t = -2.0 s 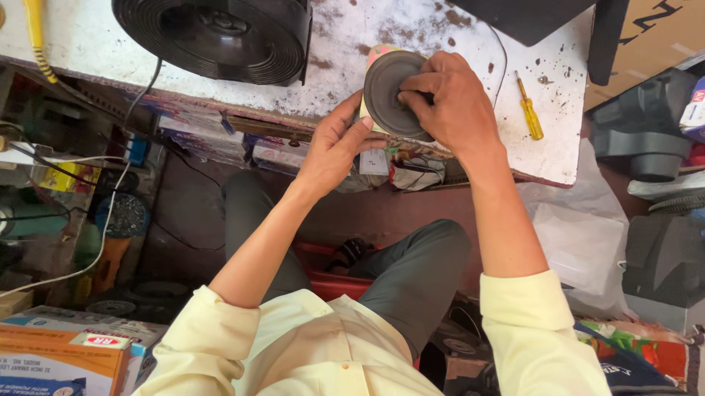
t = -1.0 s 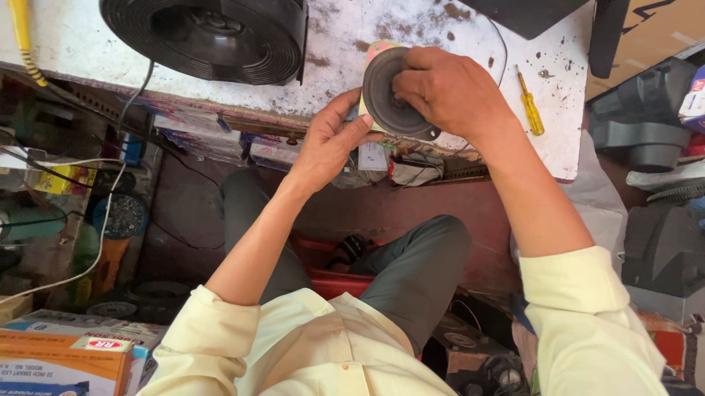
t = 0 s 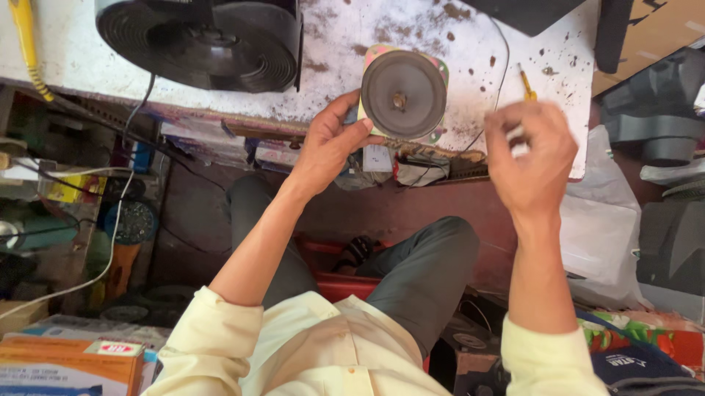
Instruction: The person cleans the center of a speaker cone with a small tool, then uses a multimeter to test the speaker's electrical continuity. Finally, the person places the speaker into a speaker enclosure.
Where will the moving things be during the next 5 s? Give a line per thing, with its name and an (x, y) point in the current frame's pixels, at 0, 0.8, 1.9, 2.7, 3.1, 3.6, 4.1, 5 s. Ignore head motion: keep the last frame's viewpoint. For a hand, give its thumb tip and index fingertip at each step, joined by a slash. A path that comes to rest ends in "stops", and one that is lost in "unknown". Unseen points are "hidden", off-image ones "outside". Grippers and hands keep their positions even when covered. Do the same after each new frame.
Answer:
right hand: (493, 119)/(494, 119) (429, 91)/(437, 83) (402, 98)/(409, 94) (399, 101)/(414, 87) (401, 99)/(409, 88) (504, 172)/(487, 196) (406, 108)/(412, 96) (399, 94)/(409, 93)

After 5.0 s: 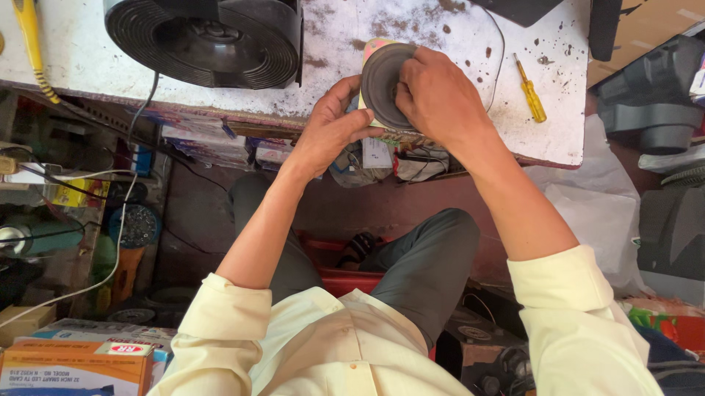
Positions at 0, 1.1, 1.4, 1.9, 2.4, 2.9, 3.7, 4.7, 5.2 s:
small speaker with gray cone: (400, 87) (394, 117) (392, 119) (396, 122) (398, 124) (400, 121) (420, 87) stops
wooden drawer: (268, 130) (268, 130) (268, 130) (268, 130) (268, 130) (268, 130) (268, 130) (272, 133) (290, 147)
left hand: (368, 114)/(374, 77) (364, 149)/(361, 92) (363, 153)/(360, 96) (363, 155)/(362, 100) (363, 156)/(364, 104) (366, 153)/(367, 97) (281, 239)/(262, 246) (292, 216)/(289, 200) (351, 258)/(352, 247)
right hand: (402, 87)/(412, 86) (462, 200)/(461, 197) (448, 178)/(448, 172) (430, 152)/(431, 140) (429, 154)/(430, 144) (432, 150)/(431, 139) (341, 186)/(338, 177) (290, 107)/(291, 99) (375, 204)/(374, 195)

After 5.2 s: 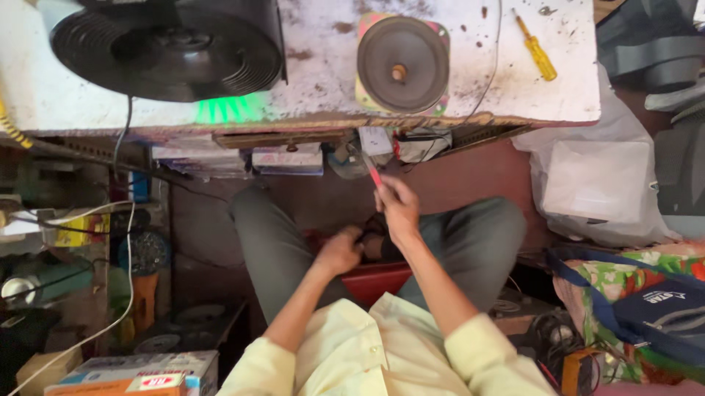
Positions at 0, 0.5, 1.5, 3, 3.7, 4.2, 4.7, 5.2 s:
small speaker with gray cone: (402, 65) (402, 65) (402, 65) (431, 57) stops
red-handled blade tool: (373, 174) (402, 197) (412, 169) (486, 93) (485, 86) (473, 83) (460, 84) (463, 84)
red plastic stool: (372, 279) (377, 247) (393, 215) (406, 210) stops
left hand: (363, 243)/(362, 232) (417, 219)/(391, 232) (395, 166)/(394, 157) (414, 99)/(403, 35) (425, 107)/(426, 36) (418, 103)/(429, 12) (418, 103)/(426, 11) (418, 104)/(422, 13)
right hand: (380, 184)/(377, 175) (410, 206)/(404, 196) (413, 166)/(407, 170) (491, 103)/(485, 94) (487, 87)/(487, 77) (466, 80)/(468, 69) (447, 77)/(449, 66) (452, 75)/(455, 63)

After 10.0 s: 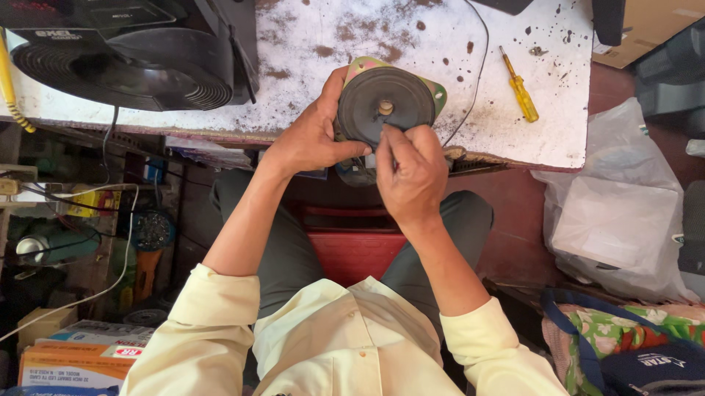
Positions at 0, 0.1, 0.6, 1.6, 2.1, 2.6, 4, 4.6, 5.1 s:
small speaker with gray cone: (387, 106) (386, 105) (394, 102) (399, 92) (398, 97) (398, 105) (394, 108) (401, 102) (385, 86)
red-handled blade tool: (390, 144) (389, 144) (458, 146) (420, 119) (585, 172) (417, 162) (511, 152) (510, 119) (498, 105)
left hand: (368, 153)/(361, 64) (367, 153)/(359, 65) (371, 150)/(370, 66) (380, 145)/(361, 63) (377, 148)/(362, 66) (374, 152)/(366, 70) (369, 151)/(364, 73) (376, 149)/(364, 72) (351, 139)/(343, 150)
right hand: (380, 139)/(381, 128) (384, 140)/(385, 131) (455, 148)/(457, 147) (388, 107)/(388, 99) (568, 138)/(550, 159) (415, 172)/(409, 162) (513, 147)/(517, 146) (503, 133)/(505, 127) unknown

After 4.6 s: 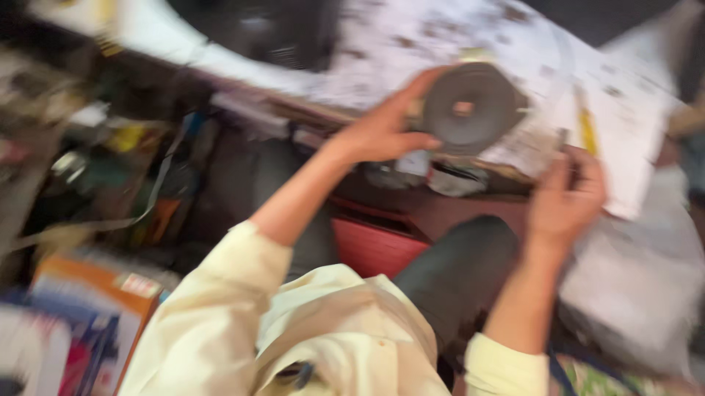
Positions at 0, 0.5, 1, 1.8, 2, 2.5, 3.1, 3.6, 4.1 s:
small speaker with gray cone: (469, 108) (458, 90) stops
red-handled blade tool: (565, 152) (557, 138) (549, 124) stops
wooden drawer: hidden (315, 131) (315, 131) (315, 131) (315, 131) (315, 131) (315, 131) (315, 131) (299, 121)
left hand: (432, 147)/(444, 70) (413, 132)/(400, 141) (295, 236)/(258, 199) (370, 240)/(375, 221) (333, 226)/(333, 197) (324, 185)/(275, 166) (287, 191)/(282, 206) (64, 43)/(33, 39) (29, 37)/(20, 34)

